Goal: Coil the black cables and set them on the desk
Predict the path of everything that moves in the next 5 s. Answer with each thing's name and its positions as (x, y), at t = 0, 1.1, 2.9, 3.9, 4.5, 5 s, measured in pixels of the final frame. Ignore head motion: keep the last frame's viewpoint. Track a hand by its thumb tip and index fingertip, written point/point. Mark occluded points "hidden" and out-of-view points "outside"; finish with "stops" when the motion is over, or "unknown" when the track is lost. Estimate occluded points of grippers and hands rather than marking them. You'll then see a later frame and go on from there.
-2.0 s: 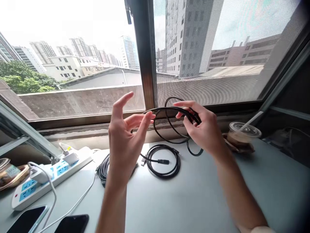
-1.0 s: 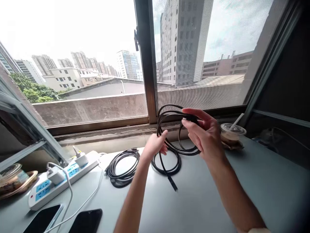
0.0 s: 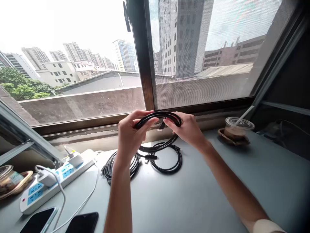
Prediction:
black HDMI cable: (157, 129) (156, 138) (167, 156) stops
black HDMI cable: (118, 166) (118, 166) (118, 166) (124, 162) (123, 126) (161, 135)
left hand: (157, 119)/(153, 117) (154, 117)/(146, 129) (164, 145)/(157, 143) (140, 153)/(137, 155) (117, 113)/(113, 118) (144, 111)/(137, 101)
right hand: (166, 119)/(165, 120) (174, 132)/(159, 115) (177, 152)/(178, 149) (172, 141)/(178, 129) (163, 139)/(164, 133) (176, 127)/(164, 125)

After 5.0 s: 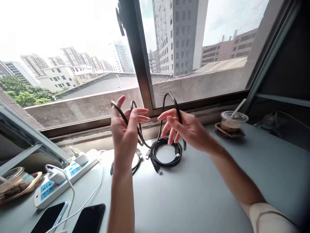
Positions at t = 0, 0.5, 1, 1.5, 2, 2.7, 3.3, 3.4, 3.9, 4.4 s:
black HDMI cable: (148, 123) hidden (152, 119) (162, 111) (170, 134) (155, 108) (161, 113) (160, 107) (154, 109) (158, 115)
left hand: (140, 109)/(133, 101) (63, 111)/(80, 115) (125, 113)/(133, 145) (117, 122)/(134, 136) (162, 124)/(153, 109) (135, 112)/(128, 131) (170, 124)/(177, 131) (166, 121)/(173, 125) (139, 108)/(141, 114) (142, 106)/(145, 117)
right hand: (168, 121)/(159, 121) (243, 92)/(216, 85) (154, 125)/(157, 99) (170, 117)/(162, 98) (174, 117)/(164, 115) (163, 109)/(159, 108) (169, 115)/(162, 110) (171, 111)/(166, 108) (162, 107)/(160, 93) (167, 107)/(162, 95)

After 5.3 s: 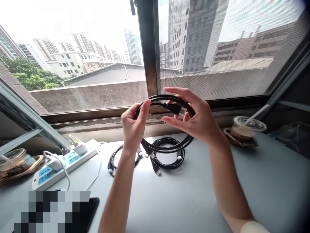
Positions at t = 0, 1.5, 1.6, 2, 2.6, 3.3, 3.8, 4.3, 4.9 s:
black HDMI cable: (166, 123) (170, 154) stops
black HDMI cable: (124, 160) (124, 160) (124, 160) (124, 160) (124, 160) (121, 159) (137, 133) (148, 126) (154, 137)
left hand: (151, 101)/(147, 118) (155, 144)/(152, 146) (155, 142)/(152, 144) (129, 144)/(127, 144) (123, 143)/(120, 141) (125, 147)/(118, 145) (138, 114)/(129, 104) (143, 108)/(137, 94) (128, 109)/(124, 99)
right hand: (167, 114)/(165, 94) (179, 143)/(176, 137) (179, 143)/(176, 138) (170, 134)/(172, 130) (173, 155)/(169, 142) (179, 180)/(169, 156) (142, 154)/(144, 135) (154, 133)/(157, 126) (172, 118)/(174, 110)

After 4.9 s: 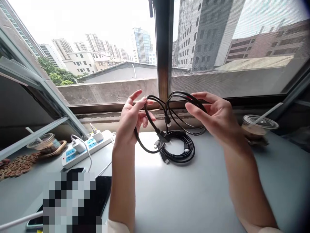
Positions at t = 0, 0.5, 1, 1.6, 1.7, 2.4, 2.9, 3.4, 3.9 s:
black HDMI cable: (169, 121) (172, 114) (169, 107) (177, 110) (172, 106) (161, 119) (179, 130) (174, 105) (158, 102)
left hand: (147, 99)/(143, 91) (156, 97)/(155, 84) (128, 97)/(115, 84) (157, 104)/(148, 87) (156, 104)/(146, 86) (166, 123)/(178, 111) (171, 122)/(169, 111) (163, 100)/(154, 93) (165, 95)/(160, 89)
right hand: (186, 105)/(186, 101) (186, 112)/(181, 105) (235, 78)/(212, 86) (215, 92)/(195, 98) (218, 94)/(199, 106) (189, 116)/(180, 105) (196, 126)/(186, 102) (191, 108)/(186, 95) (179, 105)/(173, 105)

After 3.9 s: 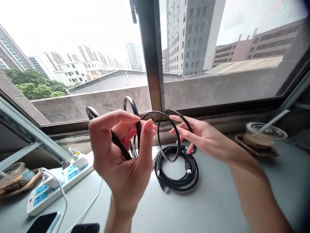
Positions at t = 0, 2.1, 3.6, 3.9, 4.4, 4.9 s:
black HDMI cable: (148, 129) (196, 151) (195, 133) (190, 134) (174, 125) (165, 139)
left hand: (154, 125)/(145, 123) (180, 130)/(173, 110) (176, 131)/(179, 149) (183, 140)/(190, 165) (153, 122)/(155, 128) (173, 148)/(167, 138)
right hand: (177, 127)/(169, 124) (254, 230)/(235, 182) (217, 134)/(211, 104) (228, 141)/(231, 116) (187, 118)/(191, 110) (176, 135)/(172, 136)

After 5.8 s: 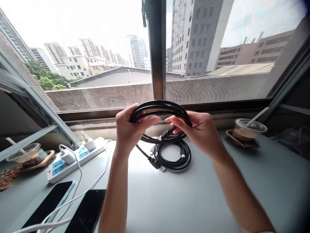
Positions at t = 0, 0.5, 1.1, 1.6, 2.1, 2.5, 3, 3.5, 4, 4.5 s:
black HDMI cable: (161, 122) (159, 122) (164, 136) (164, 146) (171, 136) (174, 150) (174, 153) (173, 151) (172, 152) (170, 150)
left hand: (158, 114)/(141, 124) (153, 108)/(147, 114) (162, 112)/(148, 131) (163, 122)/(153, 130) (156, 126)/(155, 128) (161, 149)/(160, 141) (159, 145)/(159, 142) (159, 144)/(159, 143) (159, 143)/(158, 142) (158, 150)/(156, 146)
right hand: (171, 120)/(171, 127) (173, 116)/(169, 130) (172, 122)/(165, 102) (172, 121)/(165, 109) (178, 126)/(175, 119) (177, 140)/(178, 136) (180, 143)/(183, 139) (181, 144)/(190, 147) (184, 141)/(187, 146) (183, 142)/(184, 142)

